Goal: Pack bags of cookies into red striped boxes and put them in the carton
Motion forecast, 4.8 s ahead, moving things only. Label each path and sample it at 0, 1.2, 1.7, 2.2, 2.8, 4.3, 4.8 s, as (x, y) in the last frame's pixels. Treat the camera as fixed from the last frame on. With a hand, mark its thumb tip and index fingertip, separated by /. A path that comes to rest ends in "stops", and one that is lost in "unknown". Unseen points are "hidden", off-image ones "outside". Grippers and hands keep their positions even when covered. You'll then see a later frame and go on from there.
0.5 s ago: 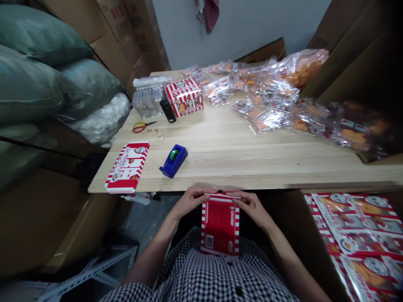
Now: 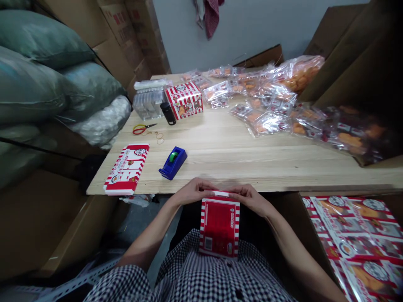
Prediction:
red striped box: (220, 224) (220, 222) (220, 176) (213, 176) (216, 174) outside (392, 219)
left hand: (216, 196)/(222, 192) (167, 167)/(165, 164) (163, 166)/(164, 169) (157, 177)/(159, 179) (212, 168)/(196, 155) unknown
right hand: (230, 195)/(222, 193) (236, 200)/(232, 194) (238, 171)/(234, 163) (228, 177)/(222, 169) (222, 179)/(219, 165) outside unknown

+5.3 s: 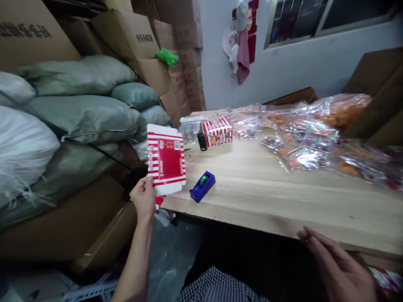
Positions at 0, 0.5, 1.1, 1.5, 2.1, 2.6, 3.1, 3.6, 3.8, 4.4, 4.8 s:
red striped box: (166, 159) (251, 215) (259, 235) (252, 235) (265, 202) (260, 223) (257, 230) (252, 258) (253, 262) (256, 266) (257, 265)
left hand: (152, 177)/(154, 176) (239, 203)/(234, 185) (252, 223)/(254, 220) (257, 210)/(255, 215) (276, 229)/(264, 205) (257, 224)/(257, 221) (251, 219)/(249, 215) (240, 211)/(243, 211) (237, 213)/(242, 219) (243, 221)/(242, 217) (246, 215)/(243, 220)
right hand: (309, 243)/(305, 231) (282, 219)/(276, 207) (283, 223)/(269, 213) (254, 262)/(258, 216) (265, 224)/(285, 205) (276, 227)/(280, 200) (266, 223)/(266, 215) (259, 245)/(255, 232) (269, 240)/(267, 221) (277, 228)/(276, 230) (273, 222)/(275, 227)

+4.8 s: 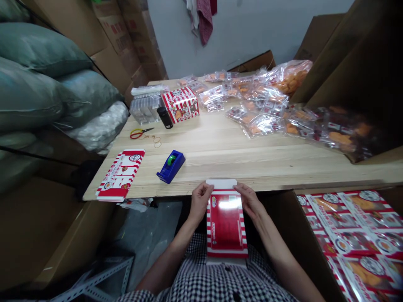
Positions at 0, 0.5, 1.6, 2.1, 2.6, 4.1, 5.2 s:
red striped box: (226, 222) (227, 221) (230, 224) (231, 230) (230, 229) (224, 203) (216, 172)
left hand: (214, 187)/(212, 191) (216, 188)/(218, 184) (222, 187)/(225, 190) (223, 195)/(231, 193) (219, 197)/(226, 193) (156, 180)/(158, 183) (216, 164)/(201, 149)
right hand: (236, 187)/(238, 190) (237, 188)/(233, 183) (235, 190)/(230, 190) (242, 195)/(233, 194) (240, 197)/(230, 193) (238, 177)/(237, 171) (224, 172)/(216, 165)

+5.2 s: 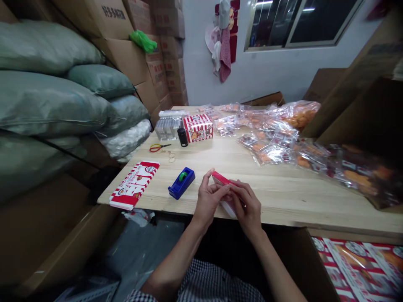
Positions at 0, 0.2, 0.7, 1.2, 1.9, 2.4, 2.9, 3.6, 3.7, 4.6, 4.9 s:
red striped box: (227, 193) (228, 195) (230, 193) (235, 193) (233, 208) (229, 216) (241, 197) (232, 190) stops
clear bag of cookies: (269, 153) (269, 153) (269, 153) (269, 153) (269, 153) (269, 153) (269, 153) (269, 153) (269, 153) (274, 147) (213, 175)
left hand: (228, 185)/(214, 169) (229, 186)/(214, 171) (232, 184)/(220, 170) (225, 179)/(227, 170) (233, 193)/(238, 198) (232, 194)/(241, 190) (202, 186)/(202, 176) (213, 167)/(214, 160) (228, 187)/(231, 177) (229, 177)/(218, 162) (203, 182)/(203, 178)
right hand: (234, 194)/(228, 186) (233, 194)/(230, 188) (238, 191)/(232, 181) (243, 185)/(240, 179) (249, 192)/(245, 175) (243, 198)/(238, 186) (262, 198)/(264, 191) (251, 186)/(254, 181) (253, 180)/(256, 174) (290, 153)/(287, 155) (243, 187)/(242, 176)

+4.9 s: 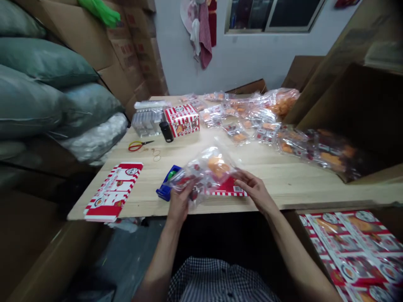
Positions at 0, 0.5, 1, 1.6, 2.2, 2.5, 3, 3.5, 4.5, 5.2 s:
red striped box: (227, 186) (221, 185) (224, 200) (227, 201) (230, 200) (233, 198) (236, 198) (235, 199) (233, 199) (235, 196)
clear bag of cookies: (205, 174) (177, 194) (187, 220) (188, 217) (191, 210) (195, 206) (197, 205) (189, 205) (193, 213) (200, 203)
left hand: (194, 183)/(194, 177) (173, 200)/(171, 198) (182, 225)/(183, 223) (185, 221)/(185, 219) (186, 213)/(182, 212) (193, 208)/(190, 207) (193, 207)/(192, 204) (182, 206)/(178, 208) (187, 218)/(184, 217) (201, 201)/(200, 196)
right hand: (237, 183)/(234, 170) (220, 200)/(214, 168) (230, 220)/(213, 185) (231, 220)/(214, 187) (232, 219)/(215, 187) (234, 216)/(218, 186) (237, 215)/(221, 184) (238, 216)/(221, 185) (237, 218)/(219, 188) (235, 215)/(219, 185)

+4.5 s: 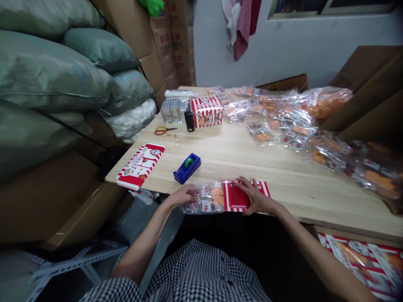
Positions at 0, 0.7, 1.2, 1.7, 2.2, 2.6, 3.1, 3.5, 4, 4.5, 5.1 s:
red striped box: (245, 196) (248, 194) (241, 194) (233, 191) (238, 184) (239, 186) (236, 184) (238, 185) (234, 213) (229, 245) (229, 241)
clear bag of cookies: (204, 199) (212, 192) (212, 189) (213, 185) (239, 176) (239, 184) (238, 177) (240, 176) (237, 187) hidden hidden
left hand: (198, 201)/(196, 200) (213, 190)/(213, 186) unknown
right hand: (246, 215)/(233, 182) (244, 212)/(234, 180) (236, 212)/(227, 180) (228, 204)/(227, 172) (234, 193)/(267, 174) (253, 184)/(253, 184) (249, 180)/(252, 176) (265, 179)/(252, 171) (252, 189)/(245, 184) (246, 216)/(241, 212) (243, 216)/(237, 211)

